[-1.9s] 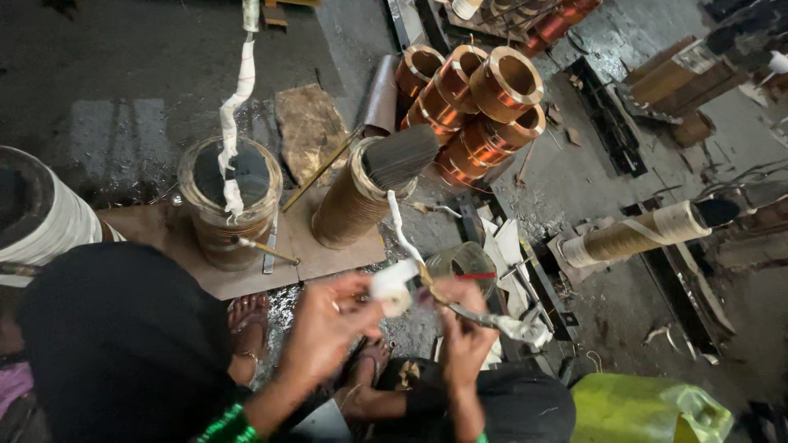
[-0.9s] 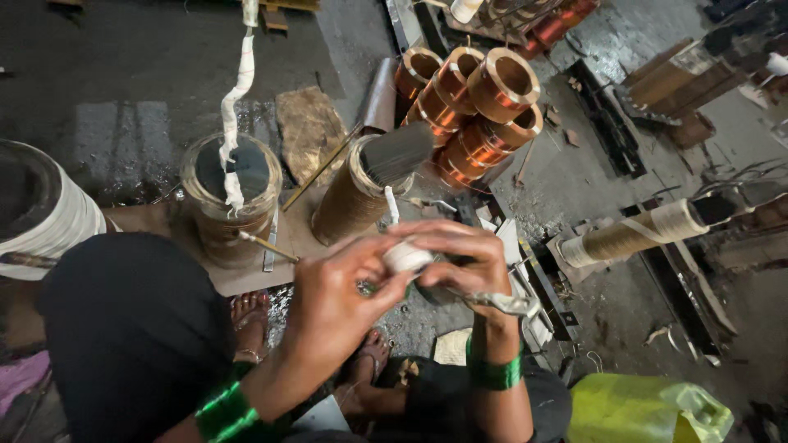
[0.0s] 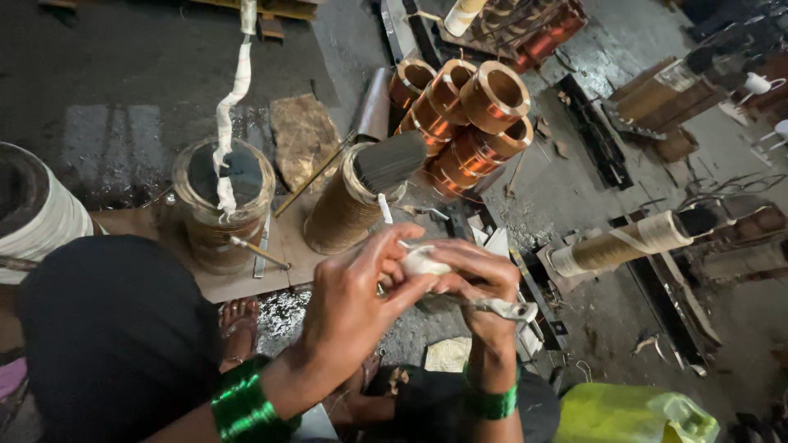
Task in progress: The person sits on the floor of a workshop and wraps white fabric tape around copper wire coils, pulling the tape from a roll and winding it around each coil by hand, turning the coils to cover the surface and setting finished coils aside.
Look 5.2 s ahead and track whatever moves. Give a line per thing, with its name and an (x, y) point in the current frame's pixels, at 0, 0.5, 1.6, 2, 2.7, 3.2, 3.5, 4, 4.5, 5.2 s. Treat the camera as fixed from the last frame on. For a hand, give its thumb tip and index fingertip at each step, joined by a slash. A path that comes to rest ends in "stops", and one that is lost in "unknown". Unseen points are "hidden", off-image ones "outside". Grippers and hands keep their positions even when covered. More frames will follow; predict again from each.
white fabric tape roll: (422, 262) (410, 337) (416, 273) (473, 316) (460, 256) (435, 337) (410, 276) (440, 303) (416, 243) (402, 288)
thick taped coil lead with metal lug: (443, 293) (440, 292) (440, 292) (440, 292) (440, 292) (440, 292) (440, 292) (440, 292) (431, 286) (424, 290)
left hand: (425, 283)/(412, 236) (417, 344)/(410, 322) (422, 285)/(408, 259) (452, 342)/(419, 316) (482, 266)/(447, 258) (430, 357)/(423, 322) (414, 276)/(416, 264) (411, 302)/(396, 278) (421, 248)/(407, 226) (395, 300)/(396, 275)
right hand: (427, 283)/(428, 252) (435, 348)/(438, 339) (465, 275)/(465, 236) (475, 332)/(485, 302) (485, 266)/(476, 223) (425, 358)/(454, 334) (477, 290)/(468, 261) (440, 318)/(450, 291) (462, 261)/(450, 239) (414, 306)/(428, 300)

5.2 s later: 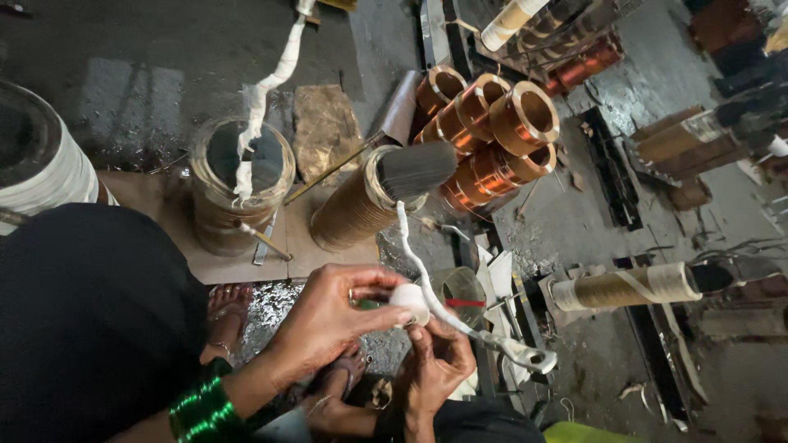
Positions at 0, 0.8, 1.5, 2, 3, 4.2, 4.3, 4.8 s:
white fabric tape roll: (410, 304) (410, 305) (445, 260) (393, 262) (404, 241) (417, 223) (433, 223) (408, 267)
thick taped coil lead with metal lug: (436, 306) (436, 306) (442, 315) (445, 304) (453, 291) (458, 295) (456, 298) (451, 304)
left hand: (404, 318)/(408, 291) (413, 330)/(411, 289) (464, 272)/(444, 249) (401, 268)/(407, 255) (414, 234)/(408, 237) (429, 216)/(410, 217) (449, 219)/(429, 209) (403, 280)/(410, 263)
right hand: (419, 325)/(433, 320) (405, 321)/(421, 304) (449, 280)/(462, 253) (435, 288)/(433, 275) (437, 272)/(442, 262) (450, 235)/(445, 216) (448, 231)/(445, 214) (404, 282)/(427, 267)

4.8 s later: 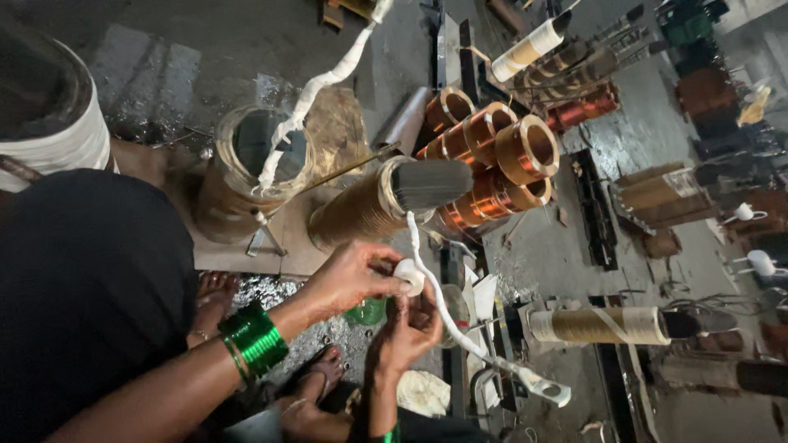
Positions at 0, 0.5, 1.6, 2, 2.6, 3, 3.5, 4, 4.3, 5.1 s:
white fabric tape roll: (409, 278) (421, 234) (439, 234) (399, 267) (443, 236) (408, 260) (380, 255) (376, 249) (379, 205) (385, 256)
thick taped coil lead with metal lug: (446, 320) (451, 314) (449, 319) (449, 316) (448, 316) (453, 325) (453, 325) (453, 325) (453, 325) (428, 332)
left hand: (406, 290)/(412, 275) (425, 237)/(418, 225) (449, 242)/(446, 222) (397, 283)/(399, 254) (450, 238)/(451, 217) (403, 275)/(408, 250) (376, 263)/(371, 248) (399, 271)/(417, 250) (392, 258)/(403, 242) (388, 264)/(398, 255)
right hand: (402, 292)/(426, 280) (436, 246)/(441, 226) (440, 246)/(456, 225) (396, 280)/(412, 269) (437, 248)/(459, 227) (406, 277)/(423, 269) (385, 260)/(364, 238) (368, 194)/(356, 206) (380, 213)/(372, 188) (397, 273)/(401, 257)

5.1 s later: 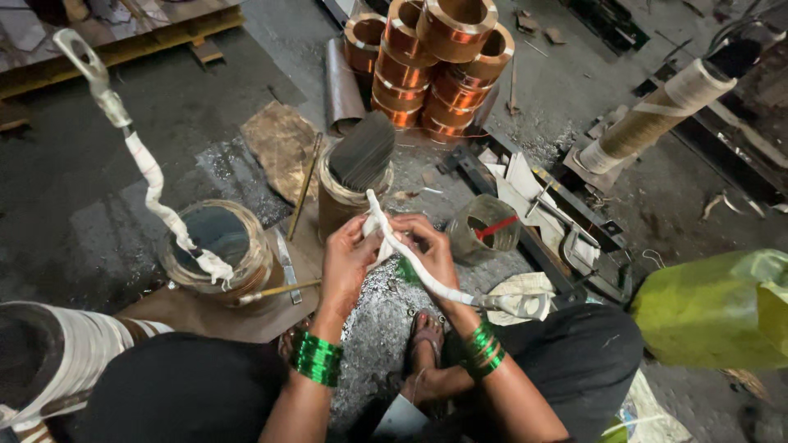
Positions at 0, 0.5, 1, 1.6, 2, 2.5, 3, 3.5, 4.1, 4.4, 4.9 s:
white fabric tape roll: (374, 230) (365, 232) (346, 286) (405, 311) (329, 288) (376, 261) (413, 260) (400, 264) (402, 273) (405, 281) (402, 280)
thick taped coil lead with metal lug: (427, 281) (423, 276) (421, 304) stops
steel knife: (287, 267) (287, 267) (287, 267) (287, 267) (287, 267) hidden hidden hidden (396, 247) (403, 248) (394, 248)
left hand: (383, 233)/(387, 219) (370, 230)/(369, 223) (318, 269)/(349, 271) (373, 309)/(393, 294) (309, 275)/(327, 272) (392, 265)/(384, 250) (422, 255)/(430, 255) (401, 256)/(408, 264) (399, 263)/(411, 276) (404, 270)/(416, 280) (395, 265)/(406, 283)
right hand: (391, 237)/(386, 221) (394, 240)/(388, 218) (385, 240)/(381, 214) (371, 220)/(365, 195) (316, 294)/(310, 283) (355, 310)/(350, 300) (382, 321)/(376, 311) (413, 324)/(407, 314) (438, 233)/(434, 222) (444, 240)/(435, 227) (442, 246)/(429, 229)

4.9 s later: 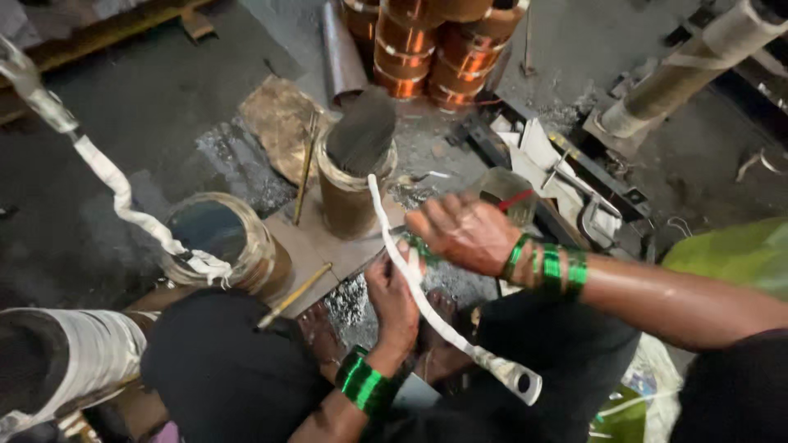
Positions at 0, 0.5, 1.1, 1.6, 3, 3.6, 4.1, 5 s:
white fabric tape roll: (410, 265) (427, 280) hidden hidden hidden hidden hidden hidden
thick taped coil lead with metal lug: (428, 314) (425, 302) (422, 60) hidden (325, 27) stops
steel knife: (400, 231) (396, 219) (394, 210) (714, 292) hidden hidden hidden hidden
left hand: (402, 249)/(414, 267) (433, 280)/(435, 276) (367, 118)/(343, 101) (364, 267)/(353, 266) (477, 332)/(468, 341) (428, 304)/(412, 309) (426, 289)/(425, 296) (433, 298)/(431, 301)
right hand: (451, 228)/(437, 211) (483, 250)/(467, 237) (394, 221)/(396, 216) (667, 325)/(663, 313) (594, 264)/(601, 246) (410, 272)/(414, 240) (423, 265)/(415, 235) (412, 182)/(438, 163)

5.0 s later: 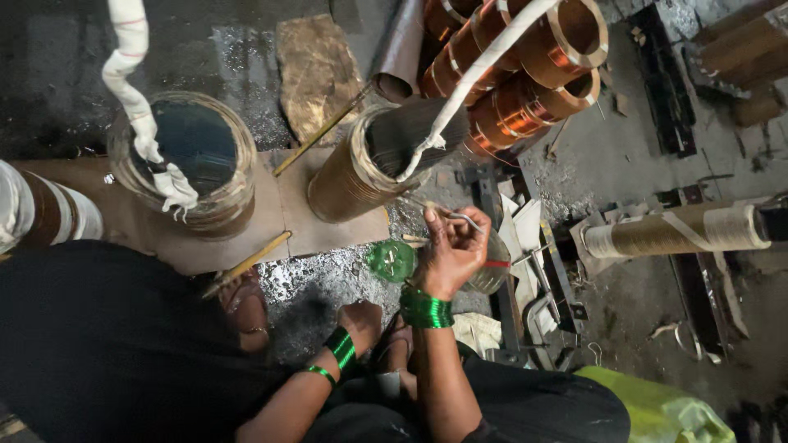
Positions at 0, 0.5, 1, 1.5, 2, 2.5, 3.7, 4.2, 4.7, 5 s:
white fabric tape roll: hidden hidden hidden hidden hidden hidden hidden hidden (346, 260) (394, 284)
left hand: (377, 323)/(374, 324) (377, 309)/(377, 312) (393, 306)/(389, 309) (409, 309)/(389, 314) (390, 315)/(386, 315) (383, 311)/(382, 315) (387, 283)/(386, 291) (397, 289)/(382, 287) (324, 242)/(338, 235) (372, 262)/(385, 253)
right hand: (428, 213)/(462, 209) (456, 216)/(461, 213) (442, 207)/(463, 205) (472, 204)/(471, 196) (479, 243)/(491, 202) (480, 214)/(512, 215) (436, 213)/(473, 183) (449, 194)/(464, 178) (405, 258)/(427, 222) (390, 303)/(432, 271)

